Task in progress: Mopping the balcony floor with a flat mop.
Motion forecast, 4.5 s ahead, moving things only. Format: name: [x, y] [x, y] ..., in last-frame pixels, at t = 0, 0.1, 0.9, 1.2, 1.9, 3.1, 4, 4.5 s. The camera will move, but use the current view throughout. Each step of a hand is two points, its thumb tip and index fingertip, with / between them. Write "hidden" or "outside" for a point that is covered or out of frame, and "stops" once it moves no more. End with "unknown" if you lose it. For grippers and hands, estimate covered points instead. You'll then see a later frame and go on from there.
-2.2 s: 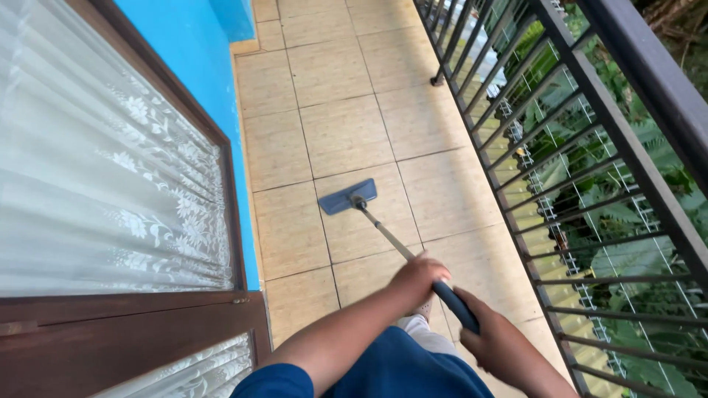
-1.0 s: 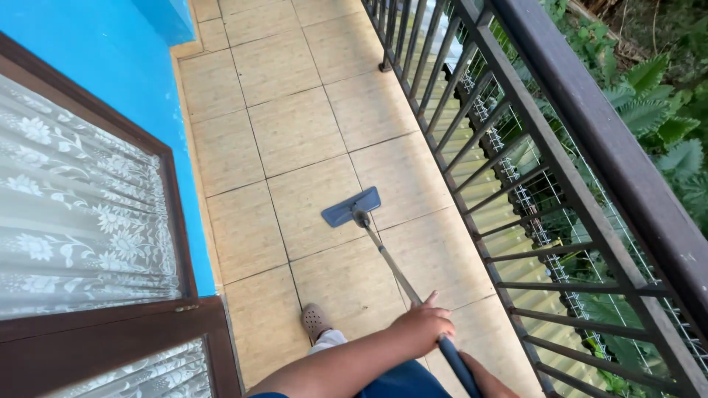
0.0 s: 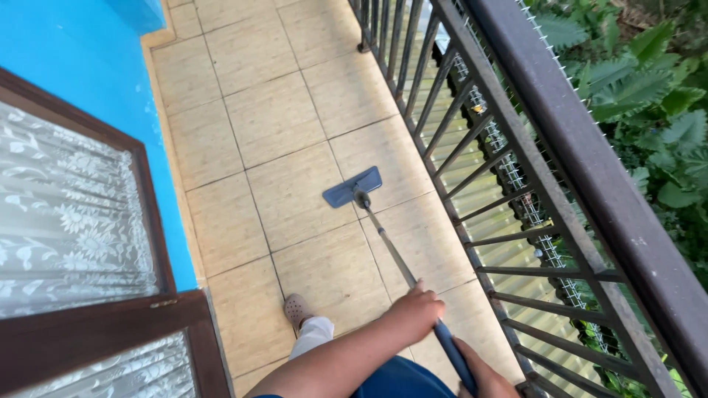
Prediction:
flat mop with blue head: [403, 268] [395, 258] [412, 268] [383, 218] [400, 256] [389, 189] [410, 197] [422, 199]
left hand: [427, 319]/[432, 320] [416, 311]/[423, 308] [441, 326]/[452, 334] [393, 250]/[409, 250] [423, 313]/[435, 306] [404, 244]/[406, 240] [421, 244]/[432, 240] [435, 237]/[438, 236]
right hand: [461, 386]/[454, 335] [448, 375]/[441, 325] [466, 383]/[465, 350] [409, 307]/[409, 272] [438, 372]/[434, 319] [410, 290]/[410, 262] [439, 288]/[434, 262] [466, 277]/[453, 242]

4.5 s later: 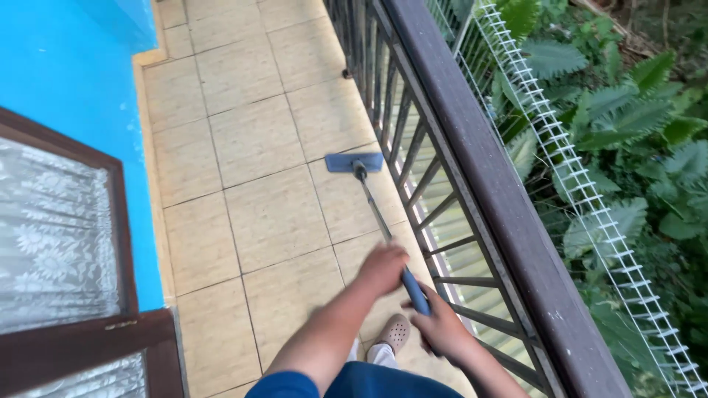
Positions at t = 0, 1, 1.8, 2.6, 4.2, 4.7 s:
flat mop with blue head: [385, 230] [314, 342] [223, 329] [206, 329] outside outside
left hand: [400, 269]/[403, 267] [350, 366]/[354, 364] [269, 337]/[267, 330] [250, 350]/[256, 345] outside outside
right hand: [418, 320]/[410, 279] outside outside/[257, 360] outside/[249, 368] unknown

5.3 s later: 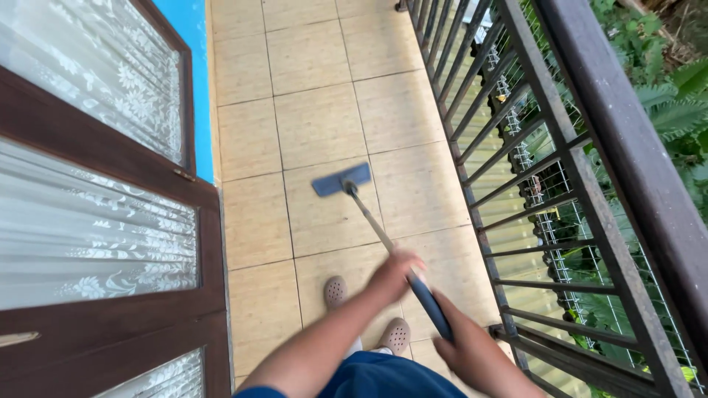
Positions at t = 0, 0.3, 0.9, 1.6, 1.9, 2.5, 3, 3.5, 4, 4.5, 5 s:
flat mop with blue head: [394, 252] [413, 266] [387, 216] [403, 200] [419, 214] [418, 219] [455, 220] [454, 164] [409, 253] [316, 209] [360, 276]
left hand: [414, 272]/[424, 271] [429, 302]/[445, 300] [400, 244]/[411, 239] [392, 235]/[411, 235] [425, 252]/[439, 244] [411, 248]/[426, 251] [458, 249]/[468, 250] [445, 199]/[457, 194] [449, 283]/[435, 280] [343, 231]/[344, 230] [395, 307]/[399, 304]
right hand: [438, 342]/[432, 290] [453, 378]/[452, 325] [411, 299]/[416, 258] [389, 280]/[405, 249] [416, 300]/[431, 264] [405, 308]/[424, 276] [468, 309]/[475, 270] [463, 231]/[472, 203] [477, 341]/[464, 301] [362, 270]/[347, 234] [435, 355]/[425, 315]

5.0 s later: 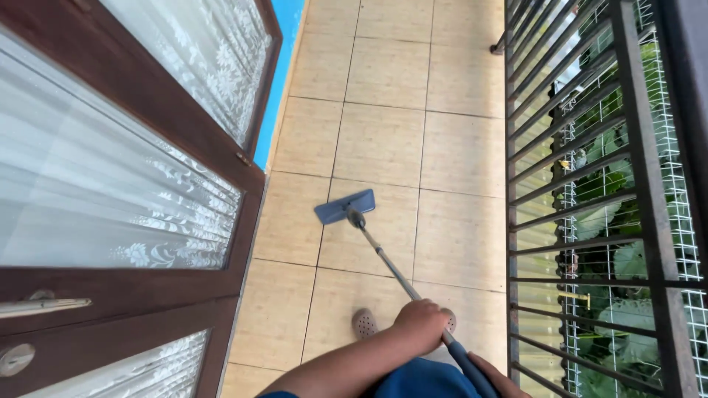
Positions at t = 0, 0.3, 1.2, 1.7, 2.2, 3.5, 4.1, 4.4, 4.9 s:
flat mop with blue head: [412, 292] [375, 253] [414, 331] [346, 233] [369, 306] [311, 302] [316, 236] [389, 322] [440, 305]
left hand: [440, 334]/[444, 332] [385, 281]/[390, 280] [433, 361]/[436, 360] [366, 263]/[370, 257] [385, 342]/[388, 344] [332, 333]/[335, 330] [344, 266]/[344, 261] [414, 370]/[422, 365] [459, 340]/[467, 332]
right hand: [475, 396]/[470, 352] [414, 348]/[406, 300] outside/[460, 387] [364, 321]/[365, 279] outside/[422, 365] outside/[336, 342] [327, 321]/[332, 276] outside outside/[462, 369]

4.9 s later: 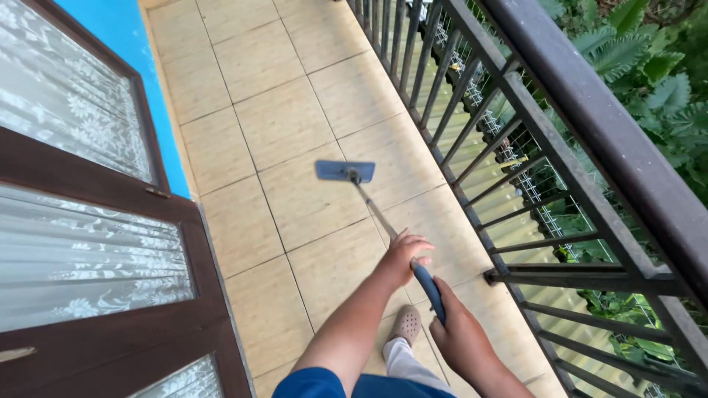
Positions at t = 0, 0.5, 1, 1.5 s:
flat mop with blue head: [395, 238] [449, 261] [429, 186] [416, 187]
left hand: [429, 260]/[433, 250] [452, 294]/[473, 292] [439, 212]/[440, 215] [423, 212]/[443, 211]
right hand: [439, 326]/[436, 280] [468, 365]/[471, 318] [447, 270]/[453, 228] [435, 262]/[438, 236]

